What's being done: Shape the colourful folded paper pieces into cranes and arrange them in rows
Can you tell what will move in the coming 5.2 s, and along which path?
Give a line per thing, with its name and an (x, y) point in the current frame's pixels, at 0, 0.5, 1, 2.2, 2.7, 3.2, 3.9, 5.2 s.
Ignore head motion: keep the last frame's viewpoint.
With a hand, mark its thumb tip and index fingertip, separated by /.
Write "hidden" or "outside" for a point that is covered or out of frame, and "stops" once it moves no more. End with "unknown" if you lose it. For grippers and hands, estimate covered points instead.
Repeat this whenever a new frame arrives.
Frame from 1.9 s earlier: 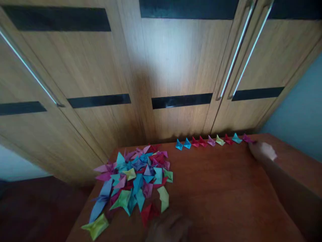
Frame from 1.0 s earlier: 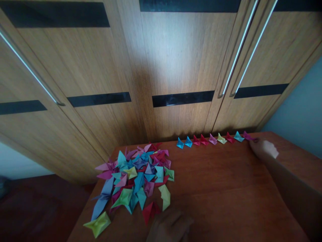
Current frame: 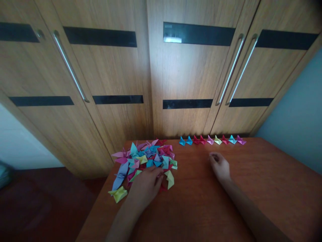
red paper crane: (160, 187) (160, 187) (162, 186) (176, 177) (178, 176) (238, 146) (241, 143) (241, 143)
left hand: (161, 175)/(165, 174) (158, 198)/(168, 183) (155, 194)/(169, 185) (174, 177)/(177, 174) (174, 174)/(176, 174) (179, 181)/(181, 178) (179, 184)/(184, 182) (150, 169)/(153, 160)
right hand: (211, 156)/(210, 155) (190, 162)/(189, 164) (191, 163)/(190, 164) (181, 181)/(180, 180) (182, 178)/(183, 181) (241, 151)/(242, 153) (240, 146)/(245, 147) (196, 164)/(194, 167)

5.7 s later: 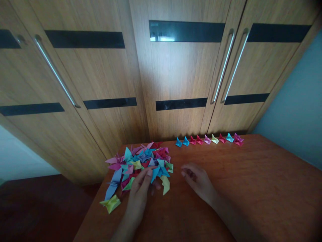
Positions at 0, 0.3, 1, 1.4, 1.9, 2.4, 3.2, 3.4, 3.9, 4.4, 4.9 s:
blue paper crane: (159, 171) (169, 180) (172, 182) (176, 175) (232, 144) stops
pale yellow paper crane: (166, 184) (166, 184) (166, 184) (166, 184) (166, 184) (166, 184) (166, 184) (166, 184) (166, 184) (166, 184) (165, 177)
left hand: (153, 170)/(158, 167) (163, 176)/(168, 178) (166, 181)/(168, 180) (165, 179)/(168, 177) (169, 183)/(172, 182) (170, 184)/(174, 185) (170, 185)/(175, 185) (163, 180)/(167, 177) (159, 184)/(168, 177) (166, 192)/(173, 184) (161, 176)/(163, 171)
right hand: (184, 173)/(182, 172) (178, 187)/(172, 181) (178, 184)/(176, 183) (183, 176)/(182, 178) (237, 148)/(239, 150) (233, 147)/(239, 147) (231, 146)/(236, 146) (234, 147)/(240, 146) (209, 155)/(208, 156) (194, 162)/(194, 164) (194, 164)/(193, 165)

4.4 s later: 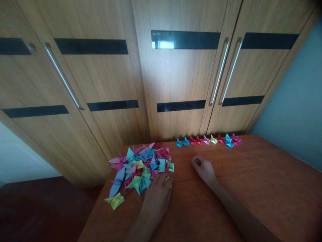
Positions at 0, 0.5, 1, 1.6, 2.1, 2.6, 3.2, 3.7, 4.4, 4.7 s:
pale yellow paper crane: (168, 180) (167, 173) (170, 173) (176, 176) (178, 173) (225, 145) (222, 144) stops
left hand: (167, 189)/(174, 181) (163, 173)/(164, 169) (163, 173)/(165, 173) (171, 180)/(173, 177) (169, 177)/(173, 174) (176, 182)/(179, 183) (176, 184)/(180, 183) (177, 184)/(181, 184) (141, 173)/(141, 166) (131, 186)/(132, 180)
right hand: (194, 161)/(193, 163) (194, 162)/(193, 164) (179, 184)/(175, 178) (182, 177)/(180, 180) (185, 175)/(184, 177) (229, 149)/(230, 150) (224, 147)/(227, 149) (223, 147)/(226, 149) (188, 165)/(190, 168) (189, 165)/(190, 168)

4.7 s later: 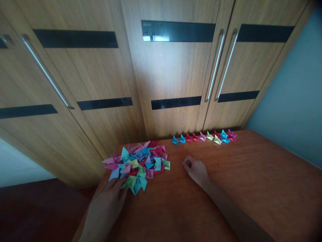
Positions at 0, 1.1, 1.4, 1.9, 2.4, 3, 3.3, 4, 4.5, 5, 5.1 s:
light green paper crane: (130, 182) (174, 171) (179, 174) (177, 174) (179, 178) (212, 142) (209, 141) stops
left hand: (125, 187)/(127, 181) (168, 172)/(174, 168) (174, 178)/(179, 173) (174, 177)/(176, 174) (175, 178)/(178, 178) (181, 185)/(185, 186) (182, 186)/(187, 188) (181, 188)/(187, 190) (173, 183)/(179, 177) (132, 196)/(134, 187) (131, 198)/(133, 192)
right hand: (185, 163)/(186, 166) (188, 168)/(184, 164) (181, 174)/(181, 175) (181, 175)/(180, 175) (182, 176)/(182, 179) (215, 145)/(217, 146) (210, 144)/(214, 145) (209, 144)/(214, 146) (197, 156)/(197, 159) (190, 163)/(192, 166) (190, 163)/(192, 167)

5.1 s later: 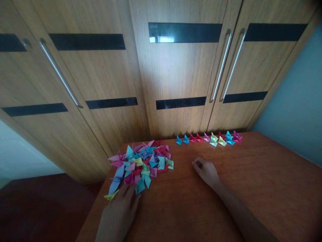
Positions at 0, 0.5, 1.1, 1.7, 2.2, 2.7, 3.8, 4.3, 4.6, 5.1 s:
pale turquoise paper crane: (140, 186) (141, 184) (162, 170) (183, 173) (193, 157) (207, 144) stops
left hand: (136, 194)/(138, 188) (134, 193)/(138, 191) (153, 173)/(157, 168) (178, 174)/(181, 169) (175, 175)/(177, 169) (178, 182)/(184, 179) (170, 174)/(175, 170) (149, 173)/(150, 170) (149, 173)/(150, 172) (141, 172)/(143, 167)
right hand: (194, 163)/(195, 167) (194, 163)/(196, 167) (194, 163)/(193, 166) (187, 172)/(186, 174) (199, 160)/(197, 160) (209, 147)/(211, 148) (206, 153)/(208, 155) (203, 156)/(204, 160) stops

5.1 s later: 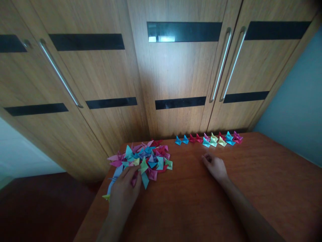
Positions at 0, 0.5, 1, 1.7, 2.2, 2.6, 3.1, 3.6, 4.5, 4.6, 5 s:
light green paper crane: (143, 166) (170, 171) (180, 174) (200, 148) (198, 143) stops
lavender paper crane: (151, 159) (151, 159) (151, 159) (151, 159) (151, 159) (151, 159) (152, 160) (152, 156) (176, 171) (182, 163) (192, 150)
left hand: (139, 173)/(141, 167) (162, 172)/(167, 168) (173, 173)/(175, 174) (176, 184)/(182, 184) (174, 185)/(181, 184) (167, 179)/(172, 175) (150, 163)/(153, 159) (146, 158)/(148, 156) (166, 171)/(169, 168) (164, 170)/(167, 167) (163, 171)/(168, 170)
right hand: (204, 157)/(204, 160) (182, 173)/(180, 169) (183, 174)/(184, 177) (202, 150)/(204, 150) (199, 147)/(203, 149) (198, 154)/(201, 154) (196, 161)/(198, 164) (197, 160)/(197, 161) (181, 172)/(181, 175) (187, 164)/(187, 168) (194, 152)/(196, 154)

